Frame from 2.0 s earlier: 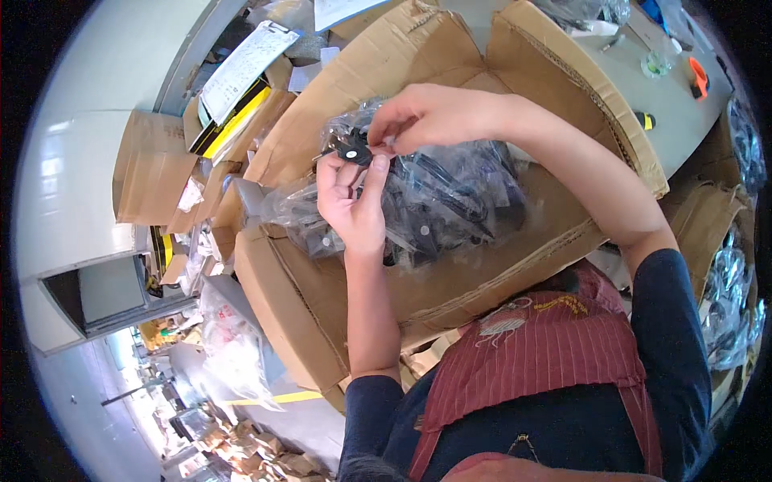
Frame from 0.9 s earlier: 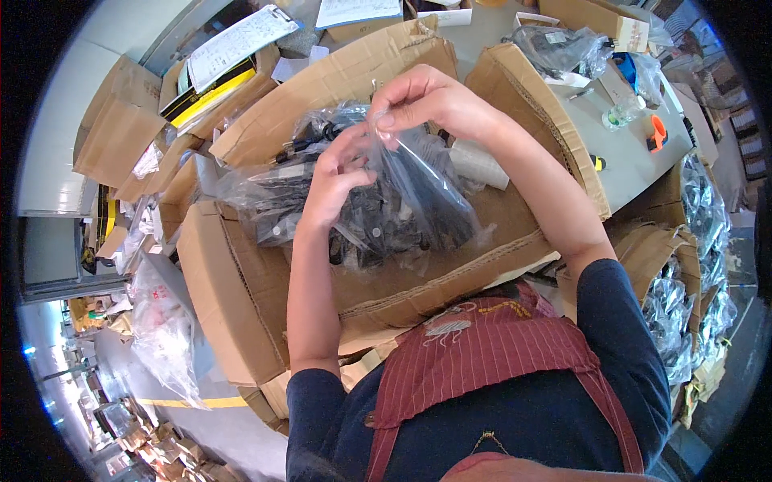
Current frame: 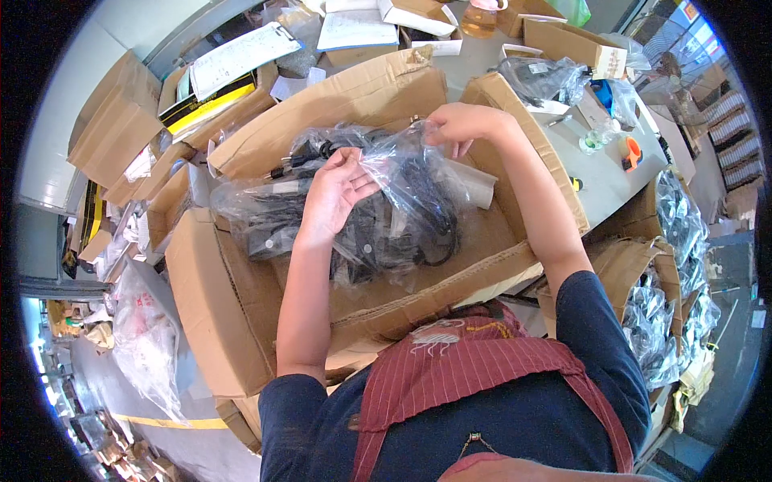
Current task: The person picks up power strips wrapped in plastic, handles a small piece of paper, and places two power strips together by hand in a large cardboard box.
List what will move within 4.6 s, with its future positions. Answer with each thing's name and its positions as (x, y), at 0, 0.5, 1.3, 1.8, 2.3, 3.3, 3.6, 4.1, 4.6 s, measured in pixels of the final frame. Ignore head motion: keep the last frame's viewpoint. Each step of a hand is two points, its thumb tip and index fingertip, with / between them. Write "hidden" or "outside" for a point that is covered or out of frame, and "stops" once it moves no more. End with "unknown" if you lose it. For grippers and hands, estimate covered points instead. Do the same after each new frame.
black power strip with cord in clear plastic bag: (416, 193) (412, 209) (421, 200) (463, 157) (425, 148) (333, 139) stops
left hand: (355, 156)/(361, 156) (372, 166)/(385, 163) (343, 161)/(358, 147) (414, 170)/(432, 169) (430, 185)/(410, 157) (335, 171)/(343, 148) stops
right hand: (430, 147)/(434, 145) (419, 164)/(410, 156) (420, 164)/(421, 134) (494, 88)/(478, 87) (443, 136)/(450, 77) (457, 176)/(464, 158) (459, 176)/(463, 164) (460, 182)/(468, 174) (459, 162)/(453, 141)

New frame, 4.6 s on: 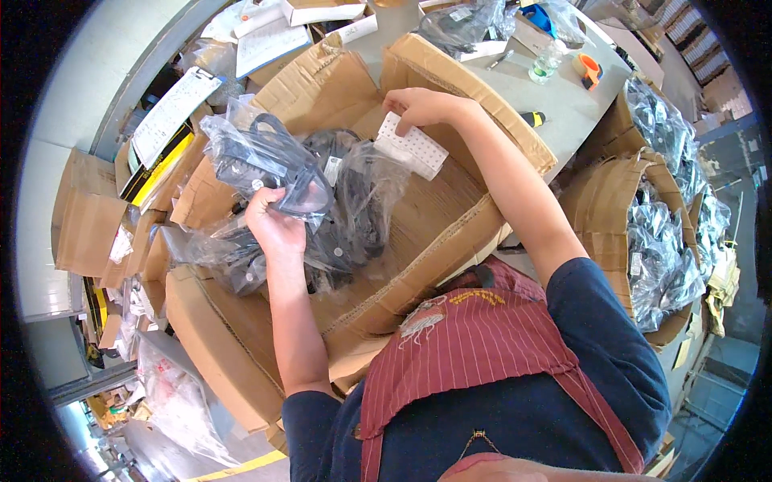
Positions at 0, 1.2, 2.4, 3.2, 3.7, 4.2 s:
black power strip with cord in clear plastic bag: (263, 163) (183, 238) (192, 228) (194, 226) (180, 236) (187, 227)
small white sticker sheet: (411, 146) (372, 105) (359, 98) (357, 100) stops
left hand: (277, 190)/(280, 168) (184, 236)/(180, 219) (195, 225)/(191, 213) (196, 224)/(193, 215) (191, 229)/(179, 217) (199, 223)/(189, 213)
right hand: (403, 135)/(392, 117) (396, 65)/(396, 61) (394, 60)/(391, 63) (395, 60)/(391, 60) stops

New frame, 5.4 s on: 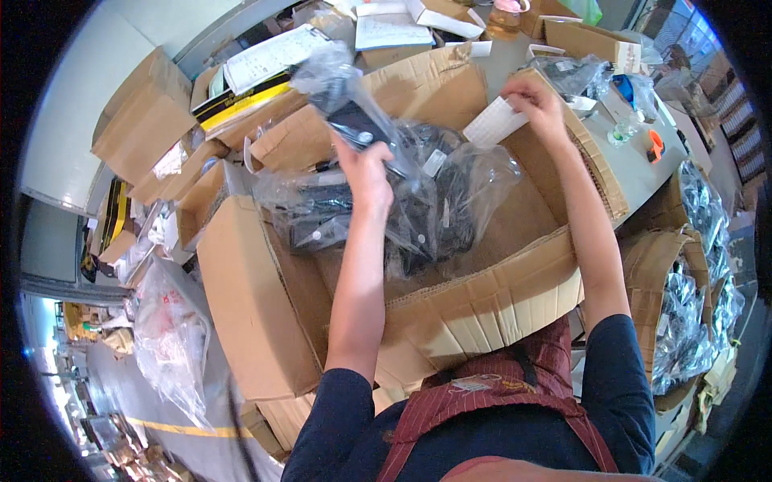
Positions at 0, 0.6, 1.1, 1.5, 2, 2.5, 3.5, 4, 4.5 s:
black power strip with cord in clear plastic bag: (356, 120) (499, 159) (524, 180) (516, 197) (513, 201) (521, 177) (529, 161) (527, 158) (537, 157)
left hand: (389, 151)/(357, 111) (492, 205)/(492, 163) (478, 186)/(489, 176) (435, 134)/(436, 118) (431, 134)/(429, 128) (344, 134)/(345, 126) (376, 277)/(349, 258) (358, 264)/(358, 254) (427, 231)/(436, 211)
right hand: (514, 96)/(509, 87) (490, 100)/(485, 97) (498, 107)/(494, 130) (471, 136)/(473, 163) (459, 131)/(454, 164) (501, 79)/(481, 103) (525, 62)/(508, 81) (520, 61)/(504, 80) (522, 65)/(503, 87)

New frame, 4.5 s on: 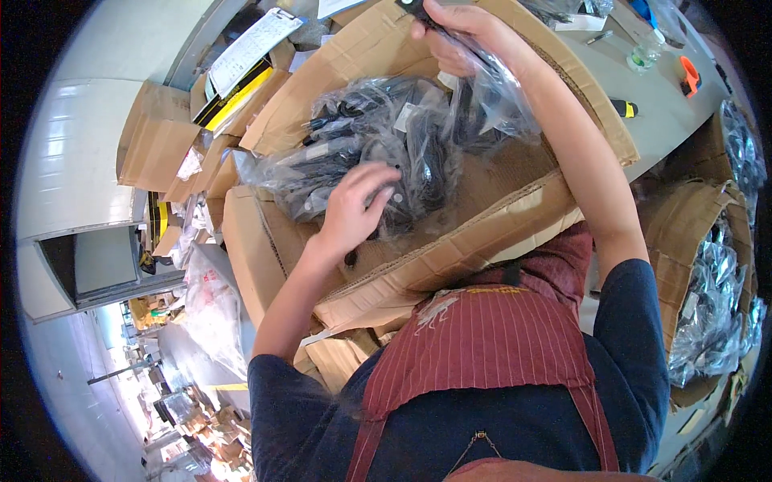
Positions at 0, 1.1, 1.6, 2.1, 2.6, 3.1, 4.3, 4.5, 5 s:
black power strip with cord in clear plastic bag: (489, 102) (343, 77) (390, 58) (360, 70) (385, 81) (412, 77) (454, 35) (456, 33) (532, 1)
left hand: (393, 195)/(397, 174) (304, 99)/(315, 84) (373, 86)/(395, 69) (365, 121)/(350, 87) (367, 119)/(366, 99) (391, 123)/(381, 92) (413, 100)/(384, 73) (444, 101)/(410, 66) (427, 109)/(437, 97)
right hand: outside/(423, 32) (396, 97)/(388, 91) (424, 31)/(411, 29) (432, 62)/(421, 57) (420, 66)/(420, 66) (421, 14)/(411, 14) outside outside outside

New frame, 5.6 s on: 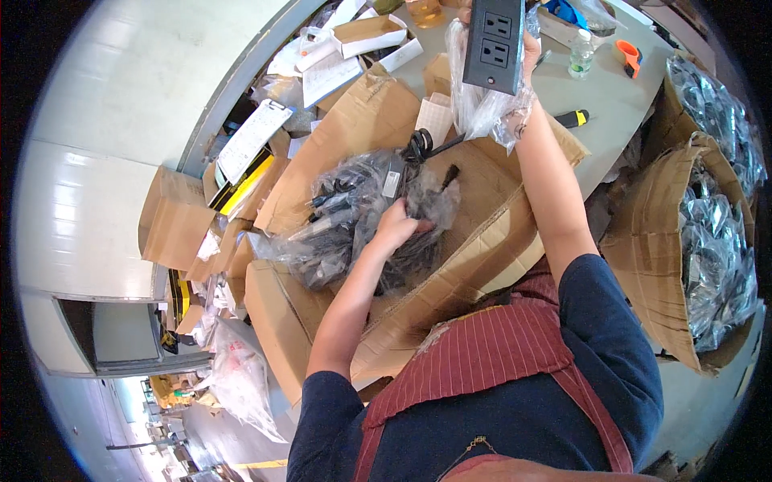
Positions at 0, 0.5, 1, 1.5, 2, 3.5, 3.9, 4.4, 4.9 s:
black power strip with cord in clear plastic bag: (495, 42) (488, 44) (479, 44) (474, 52) (458, 48) (409, 201) (413, 209) (421, 209) (437, 204)
black power strip with cord in clear plastic bag: (425, 227) (419, 243) (420, 244) (429, 232) (427, 235) (405, 245) (410, 247) (387, 227) (377, 235)
left hand: (424, 225)/(410, 204) (418, 281)/(399, 235) (414, 199)/(396, 173) (459, 246)/(452, 248) (432, 249)/(407, 230) (402, 212)/(394, 177) (413, 226)/(406, 187) (371, 206)/(368, 182) (370, 216)/(362, 193)
right hand: (525, 25)/(474, 3) (519, 14)/outside (518, 15)/outside (509, 6)/outside (499, 5)/outside (423, 196)/(373, 192) (424, 204)/(390, 200) (430, 208)/(397, 198) (442, 201)/(409, 189)

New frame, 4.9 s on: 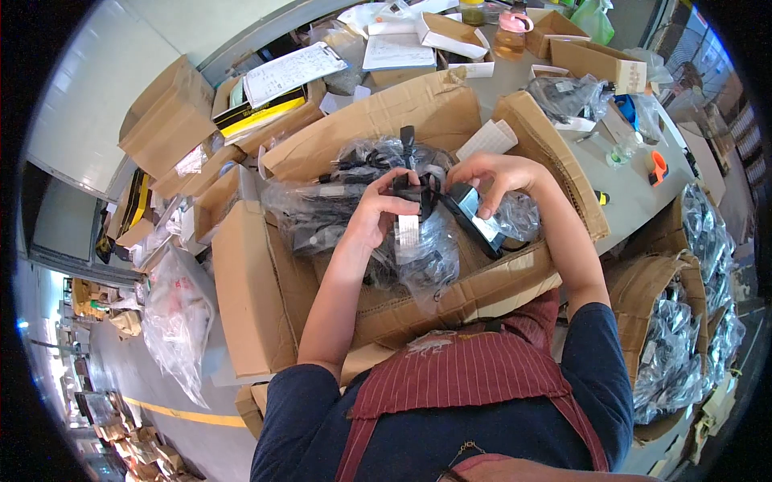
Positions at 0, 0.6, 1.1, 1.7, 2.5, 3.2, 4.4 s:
black power strip with cord in clear plastic bag: (476, 221) (475, 226) (448, 233) (452, 226) (452, 170) (476, 153) (452, 171)
black power strip with cord in clear plastic bag: (410, 227) (372, 197) (366, 195) (365, 200) (373, 159) (393, 166) (423, 176)
left hand: (411, 204)/(409, 179) (353, 169)/(340, 164) (347, 159)/(336, 161) (348, 198)/(362, 177) (353, 116)/(367, 124) (351, 128)/(385, 128) (401, 136)/(413, 145)
right hand: (488, 220)/(451, 195) (485, 224)/(451, 206) (453, 233)/(433, 213) (464, 221)/(423, 204) (461, 149)/(440, 136) (491, 117)/(453, 118) (452, 149)/(447, 139)

